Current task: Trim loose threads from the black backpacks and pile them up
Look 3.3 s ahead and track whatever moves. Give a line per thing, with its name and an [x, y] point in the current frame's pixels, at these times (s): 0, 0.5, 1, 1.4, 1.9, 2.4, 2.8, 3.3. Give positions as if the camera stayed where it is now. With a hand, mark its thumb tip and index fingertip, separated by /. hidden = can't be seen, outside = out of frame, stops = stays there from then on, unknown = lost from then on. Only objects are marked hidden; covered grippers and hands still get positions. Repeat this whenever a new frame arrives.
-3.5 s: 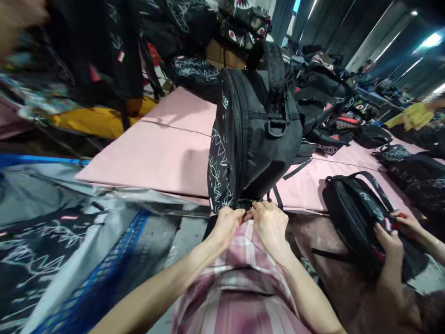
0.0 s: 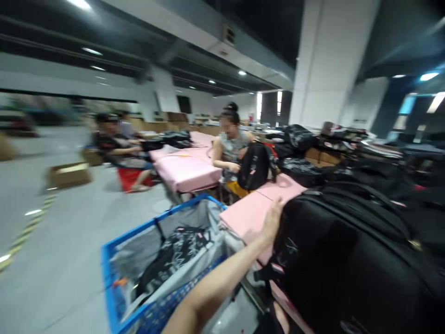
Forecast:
black backpack with white scribbles: [351, 264] [333, 260] outside outside outside outside outside outside
left hand: [287, 210]/[286, 202] [288, 204]/[292, 186] [362, 332]/[383, 319] outside outside outside outside outside

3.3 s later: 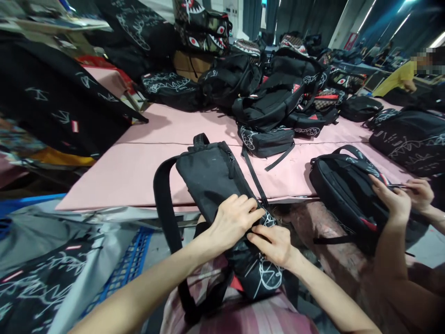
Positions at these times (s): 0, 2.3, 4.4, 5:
black backpack with white scribbles: [228, 215] [218, 214] [231, 187] [236, 140]
left hand: [257, 212]/[261, 212] [164, 173]/[170, 173] [226, 54]/[238, 87] [216, 58]/[224, 63]
right hand: [257, 240]/[246, 236] [264, 203]/[260, 200] unknown

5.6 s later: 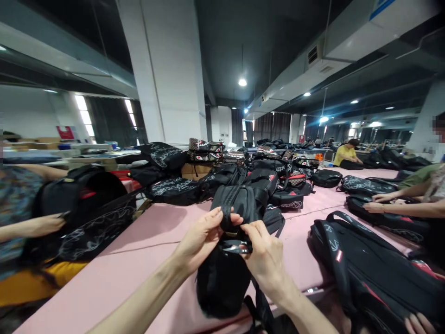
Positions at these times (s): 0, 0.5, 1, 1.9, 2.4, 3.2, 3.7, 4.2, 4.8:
black backpack with white scribbles: [228, 252] [224, 256] [242, 258] [237, 254] [237, 264] [242, 260] [242, 259] [238, 265] outside
small thread snips: [238, 248] [261, 208] [274, 216] [274, 199] [283, 194] [294, 187] [280, 232] [280, 232] [265, 265]
left hand: [226, 214]/[230, 212] [224, 219]/[222, 229] [246, 230]/[247, 212] [260, 239]/[252, 213] [267, 260]/[257, 232] [256, 225]/[246, 228] [250, 212]/[245, 219] [227, 234]/[238, 243] [214, 226]/[229, 232]
right hand: [249, 242]/[241, 229] [268, 209]/[261, 206] [280, 218]/[273, 217] [263, 194]/[264, 201] [241, 201]/[244, 204] [283, 185]/[280, 197] [265, 239]/[263, 234] [266, 242]/[277, 237] unknown

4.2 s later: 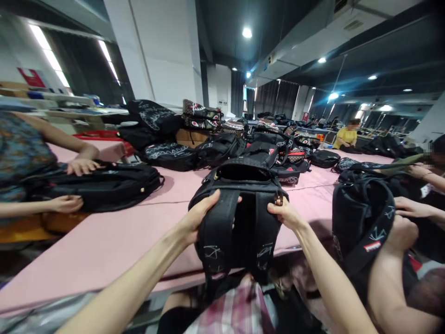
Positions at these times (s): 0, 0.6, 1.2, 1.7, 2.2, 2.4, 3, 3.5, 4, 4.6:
black backpack with white scribbles: [236, 223] [211, 284] [212, 280] [210, 279] [207, 280] [206, 281] [200, 288] [197, 289] stops
small thread snips: [279, 199] [260, 226] [246, 246] [222, 258] [219, 255] [219, 254] [207, 240] [198, 241] [196, 244] [196, 245]
left hand: [227, 194]/[238, 204] [213, 187]/[228, 195] [203, 265]/[209, 266] [210, 265]/[211, 259] [211, 262]/[212, 256] [211, 262]/[212, 255] [176, 269]/[186, 260] [173, 267]/[182, 260] [173, 267]/[186, 256] [176, 274]/[189, 251]

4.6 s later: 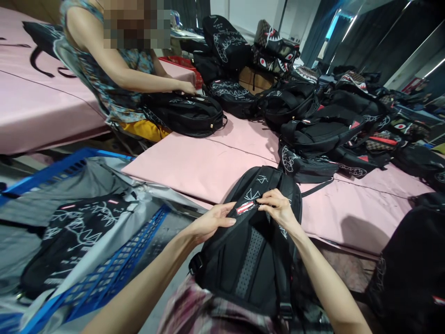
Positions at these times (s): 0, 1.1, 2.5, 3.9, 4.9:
small thread snips: [255, 203] [264, 207] [258, 205] [259, 213] [272, 244]
left hand: [239, 225]/[250, 207] [239, 228]/[248, 211] [242, 228]/[253, 213] [243, 231]/[260, 212] [257, 232]/[262, 212]
right hand: [258, 207]/[256, 202] [268, 207]/[266, 206] [261, 207]/[260, 204] [263, 215]/[263, 211] [267, 244]/[262, 249]

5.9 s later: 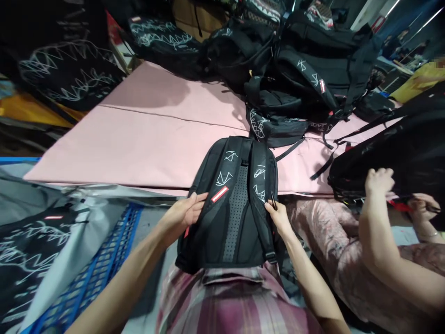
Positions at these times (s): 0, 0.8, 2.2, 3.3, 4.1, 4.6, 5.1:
black backpack with white scribbles: [233, 204] [235, 203] [236, 204] [233, 209] [241, 176] [247, 171] [245, 179]
small thread snips: [273, 202] [281, 203] [282, 206] [288, 205] hidden hidden hidden
left hand: [202, 195]/[209, 194] [262, 207]/[260, 214] [265, 193]/[264, 194] [257, 167]/[255, 191] [277, 122]/[278, 125] [289, 133]/[276, 137] [267, 135]/[267, 122]
right hand: [265, 204]/[265, 203] [273, 203]/[271, 202] [283, 208]/[282, 203] [281, 205]/[281, 199] unknown

